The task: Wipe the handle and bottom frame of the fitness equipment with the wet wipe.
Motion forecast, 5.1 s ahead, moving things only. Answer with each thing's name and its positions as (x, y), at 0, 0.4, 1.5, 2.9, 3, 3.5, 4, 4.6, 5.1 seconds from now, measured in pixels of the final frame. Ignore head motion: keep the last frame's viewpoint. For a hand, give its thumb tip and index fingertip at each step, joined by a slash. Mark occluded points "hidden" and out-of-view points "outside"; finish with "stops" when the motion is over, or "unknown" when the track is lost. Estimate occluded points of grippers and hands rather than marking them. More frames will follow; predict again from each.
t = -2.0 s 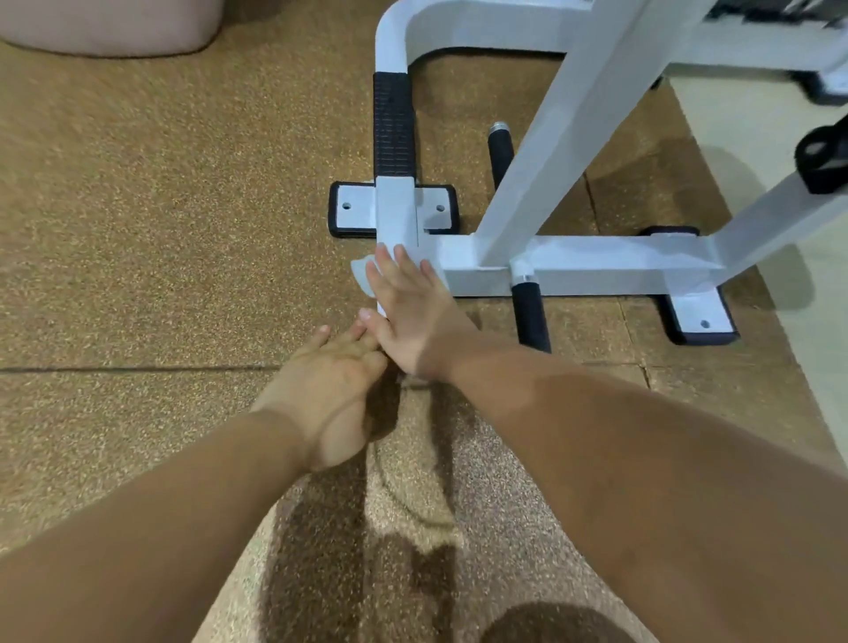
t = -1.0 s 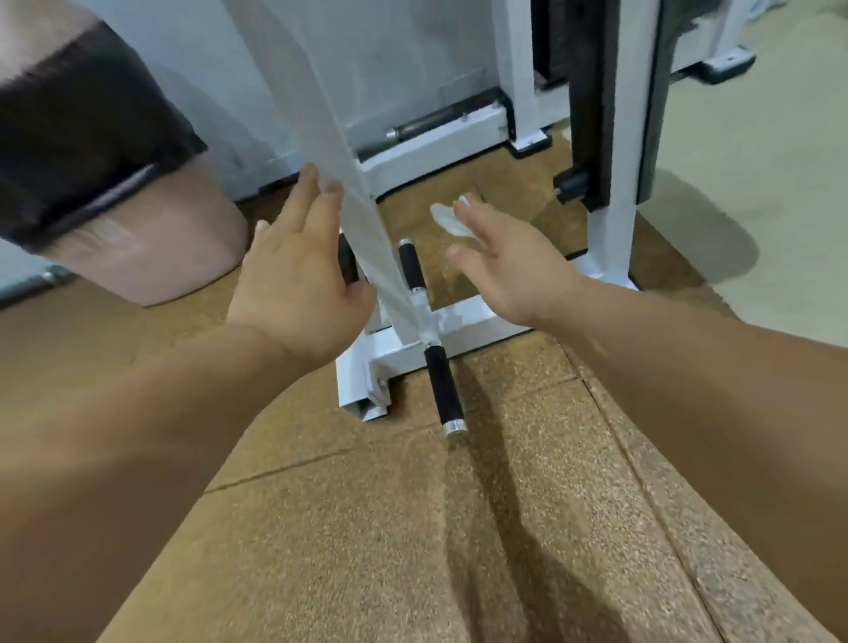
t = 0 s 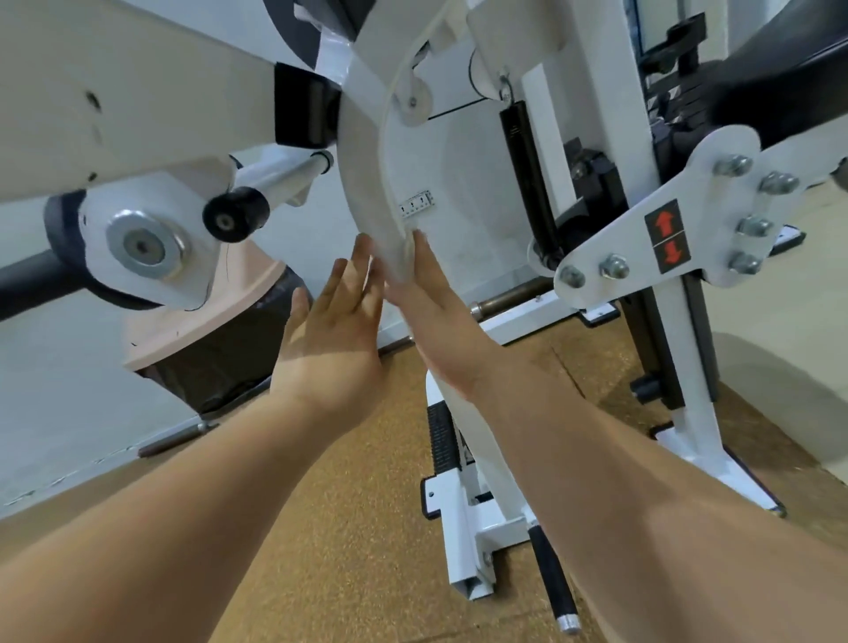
white wet wipe: (407, 245) (393, 210) (476, 371) (522, 463) (519, 454) (499, 404) (403, 235) (529, 355) (671, 393)
left hand: (359, 333)/(370, 246) (369, 337)/(376, 268) (416, 391)/(422, 326) (448, 476)/(479, 436) (447, 473)/(474, 433) (406, 407)/(414, 349) (412, 356)/(394, 289) (470, 378)/(494, 297) (649, 389)/(677, 396)
right hand: (377, 274)/(403, 227) (364, 272)/(391, 197) (388, 424)/(442, 346) (458, 501)/(520, 468) (443, 489)/(517, 465) (408, 414)/(481, 369) (391, 335)/(413, 236) (547, 400)/(523, 320) (753, 486)/(676, 364)

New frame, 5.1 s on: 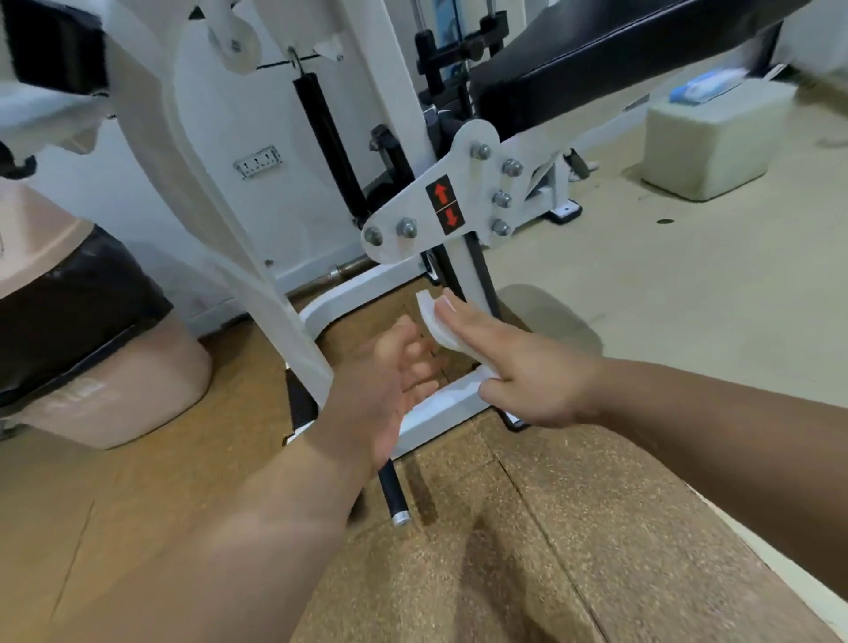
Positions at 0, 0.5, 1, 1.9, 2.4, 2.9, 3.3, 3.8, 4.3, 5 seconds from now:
white wet wipe: (436, 323) (518, 375) outside hidden hidden hidden hidden hidden outside outside
left hand: (416, 321)/(439, 325) (496, 322)/(520, 314) outside unknown
right hand: (483, 381)/(439, 301) (535, 353)/(518, 264) outside unknown

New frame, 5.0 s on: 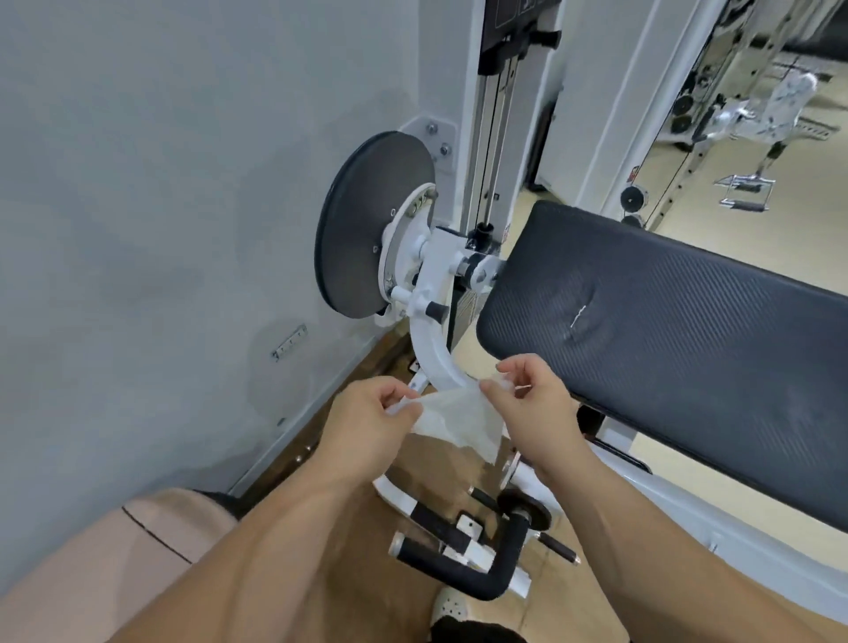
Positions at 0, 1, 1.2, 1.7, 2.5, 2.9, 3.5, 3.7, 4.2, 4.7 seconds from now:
white wet wipe: (460, 416) (411, 198) (423, 185) (421, 222) (413, 230) (404, 233) (425, 254) (462, 201) (471, 233) (403, 179)
left hand: (417, 398)/(423, 401) (383, 237)/(381, 226) (379, 266)/(385, 229) (354, 223)/(389, 248) (352, 226)/(390, 251) (354, 228)/(391, 254) (361, 211)/(394, 245) (360, 214)/(393, 241) (357, 215)/(391, 244) (356, 233)/(382, 234)
right hand: (485, 377)/(495, 369) (380, 202)/(412, 197) (392, 184)/(422, 183) (382, 193)/(411, 211) (382, 221)/(409, 234) (365, 226)/(401, 244) (426, 271)/(434, 249) (437, 224)/(460, 206) (423, 239)/(443, 224) (375, 209)/(389, 207)

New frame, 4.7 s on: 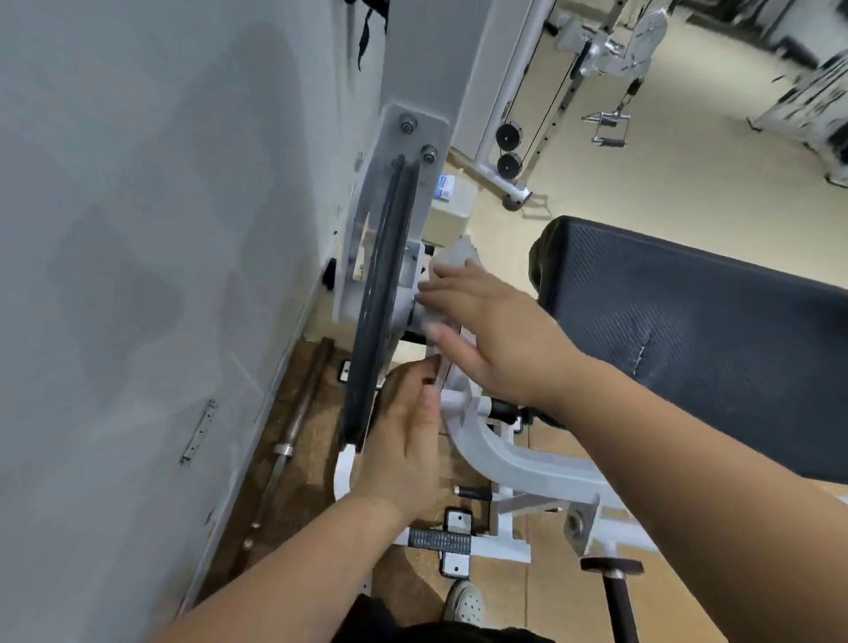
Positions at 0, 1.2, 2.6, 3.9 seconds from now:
white wet wipe: (456, 257) (455, 261) (425, 303) hidden
left hand: (429, 383)/(449, 357) (420, 442)/(426, 387) (344, 330)/(393, 355) (366, 116)/(371, 122)
right hand: (433, 321)/(426, 296) (441, 376)/(441, 309) (484, 436)/(470, 347) (329, 217)/(364, 168)

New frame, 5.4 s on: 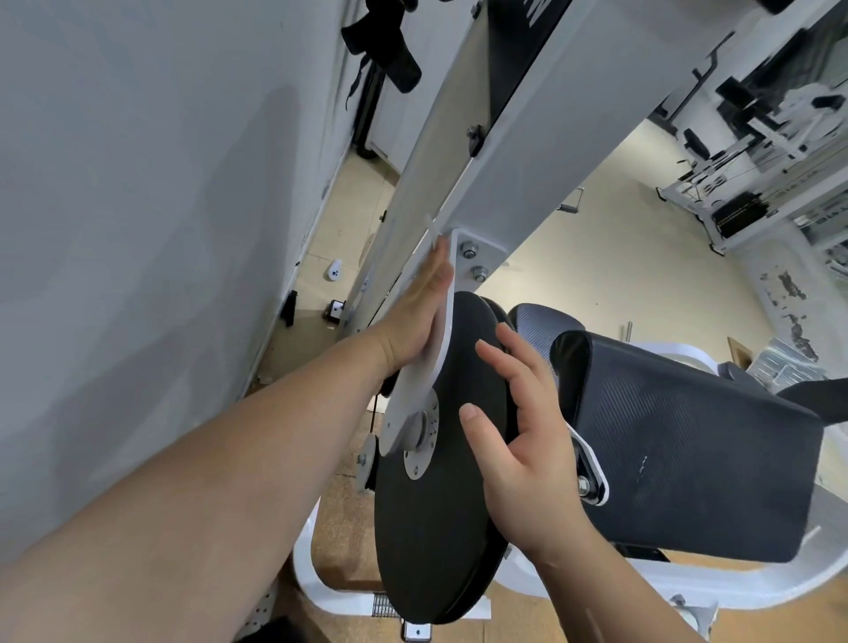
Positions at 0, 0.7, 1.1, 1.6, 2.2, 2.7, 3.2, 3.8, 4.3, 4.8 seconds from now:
white wet wipe: hidden (411, 328) (374, 412) (426, 289) (435, 307) (413, 556) outside outside outside outside
left hand: (451, 246)/(452, 237) (427, 391)/(419, 340) (396, 463)/(390, 413) (464, 319)/(442, 279) (455, 355)/(447, 305) (432, 600)/(420, 525) outside outside outside outside
right hand: (465, 408)/(475, 342) (474, 411)/(473, 352) (477, 415)/(484, 344) (474, 416)/(490, 344) (475, 411)/(493, 343) outside/(547, 538) outside outside outside outside

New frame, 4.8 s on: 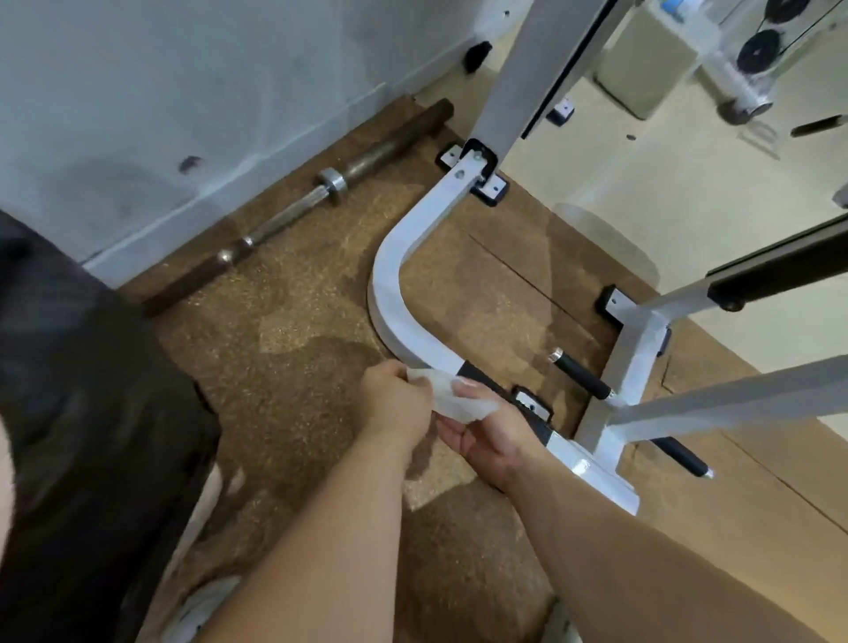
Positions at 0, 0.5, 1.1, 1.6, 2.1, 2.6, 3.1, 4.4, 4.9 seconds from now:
white wet wipe: (450, 396) (504, 399) (539, 421) (545, 408) (560, 386) (576, 364) hidden (578, 365) (519, 363)
left hand: (419, 378)/(426, 380) (465, 404)/(454, 372) (445, 418)/(475, 373) (485, 419)/(499, 373) (490, 438)/(503, 370) (487, 437)/(504, 371) (487, 438)/(503, 371) (483, 438)/(503, 372) (429, 395)/(426, 334)
right hand: (454, 391)/(433, 382) (515, 397)/(515, 393) (526, 432)/(546, 414) (552, 411)/(545, 397) (537, 373)/(576, 347) (542, 375)/(586, 358) (550, 380)/(598, 371) (521, 369)/(560, 346) (498, 385)/(489, 356)

